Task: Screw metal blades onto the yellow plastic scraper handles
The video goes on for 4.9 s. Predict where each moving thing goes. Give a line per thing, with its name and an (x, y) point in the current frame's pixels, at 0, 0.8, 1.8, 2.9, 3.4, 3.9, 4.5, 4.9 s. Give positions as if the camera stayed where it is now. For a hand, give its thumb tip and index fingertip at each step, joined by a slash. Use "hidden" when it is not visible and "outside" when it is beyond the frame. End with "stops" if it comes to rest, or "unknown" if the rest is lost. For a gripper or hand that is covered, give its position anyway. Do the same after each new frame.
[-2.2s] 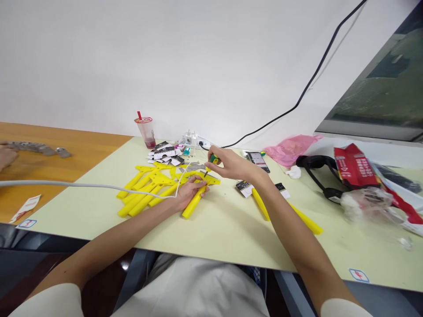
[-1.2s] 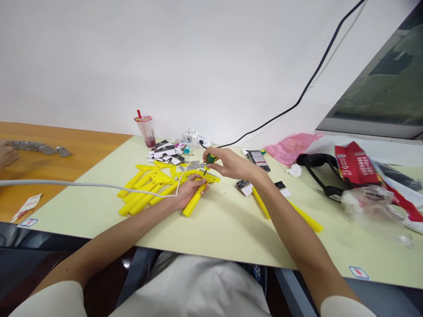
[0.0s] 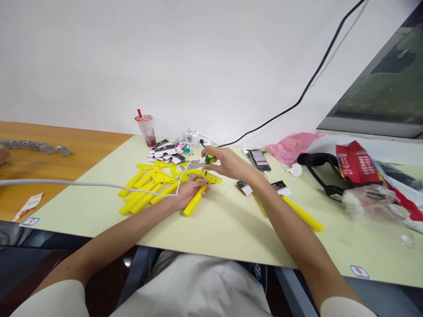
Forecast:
green and yellow screwdriver: (208, 163) (215, 164) (227, 156) (226, 156) (230, 150) (226, 161) stops
right hand: (204, 166)/(203, 160) (204, 168)/(218, 161) (224, 153)/(227, 153) (222, 152)/(226, 153) (228, 145)/(232, 145) (222, 157)/(225, 156) (220, 160)/(222, 159) (219, 161)/(221, 160)

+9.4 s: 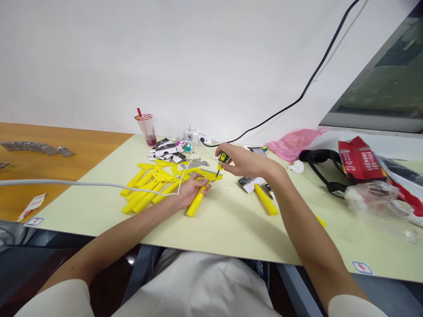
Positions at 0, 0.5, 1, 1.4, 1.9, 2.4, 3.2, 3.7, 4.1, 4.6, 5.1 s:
right hand: (222, 164)/(216, 159) (216, 163)/(221, 161) (214, 161)/(221, 163) (214, 163)/(214, 163) (221, 165)/(214, 160) (215, 162)/(213, 158) (215, 164)/(217, 160) (213, 164)/(217, 163) (219, 165)/(215, 162) (216, 166)/(220, 163) (216, 165)/(227, 165)

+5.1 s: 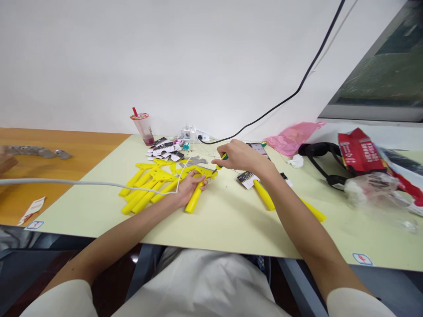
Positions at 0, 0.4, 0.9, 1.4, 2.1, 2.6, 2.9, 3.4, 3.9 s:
green and yellow screwdriver: (221, 164) (221, 164) (221, 165) (221, 163) (216, 161) (215, 159) (219, 159) (220, 162) (222, 153)
right hand: (214, 162)/(225, 162) (215, 158)/(225, 163) (217, 153)/(225, 163) (216, 167)/(220, 159) (220, 161)/(212, 157) (216, 163)/(215, 159) (217, 163)/(222, 159) (213, 162)/(226, 162) (215, 157)/(225, 154)

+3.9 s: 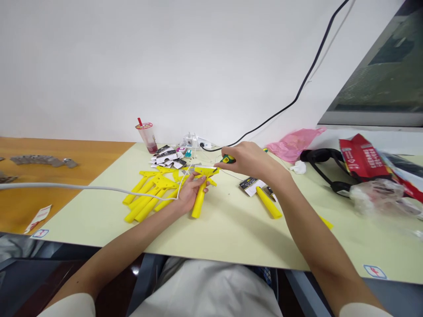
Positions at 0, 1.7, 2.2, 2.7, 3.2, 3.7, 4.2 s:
green and yellow screwdriver: (224, 161) (238, 122) (202, 137) (179, 147) (241, 126) (274, 113) (255, 119)
yellow plastic scraper: (200, 194) (190, 185) (183, 183) (181, 183) (189, 147) (225, 109) (194, 105)
black and white cardboard blade sleeve: hidden hidden hidden hidden (218, 137) (243, 129) (223, 139)
left hand: (208, 178)/(200, 174) (198, 168)/(193, 168) (188, 163)/(195, 168) (188, 164)/(193, 169) (196, 135)/(196, 138) (224, 117)/(221, 113) (190, 93)/(173, 97)
right hand: (217, 164)/(227, 161) (239, 128)/(241, 128) unknown

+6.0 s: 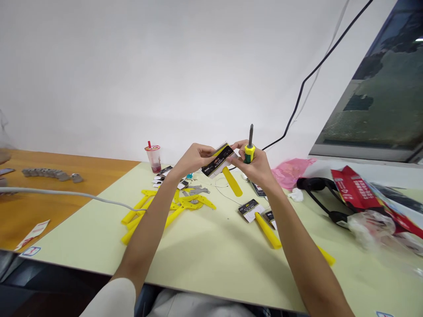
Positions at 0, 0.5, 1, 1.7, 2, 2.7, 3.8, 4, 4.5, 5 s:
green and yellow screwdriver: (249, 150) (248, 148) (263, 147) (251, 177) (257, 168) (220, 204) (221, 202) (220, 200) (220, 192) (220, 190)
yellow plastic scraper: (225, 171) (227, 173) (229, 172) (253, 228) (247, 235) stops
black and white cardboard blade sleeve: (218, 161) (220, 162) (229, 159) (248, 209) (243, 216) stops
yellow plastic scraper: (176, 213) (176, 213) (176, 213) (176, 213) (176, 213) (174, 214) (188, 201) (192, 197) (198, 207) (205, 224)
left hand: (225, 159)/(221, 162) (225, 152)/(222, 162) (229, 161)/(225, 151) (247, 208)/(246, 206) (220, 191)/(218, 187) (189, 209)/(190, 198) (195, 191)/(194, 188) (198, 185)/(195, 186) (204, 190)/(203, 192) (213, 207)/(214, 209)
right hand: (227, 158)/(241, 159) (228, 158)/(245, 158) (239, 162)/(260, 159) (249, 194)/(255, 188) (251, 181)/(260, 181) (228, 218)/(227, 209) (227, 214)/(226, 208) (226, 213)/(225, 208) (222, 205)/(223, 202) (210, 195)/(218, 198)

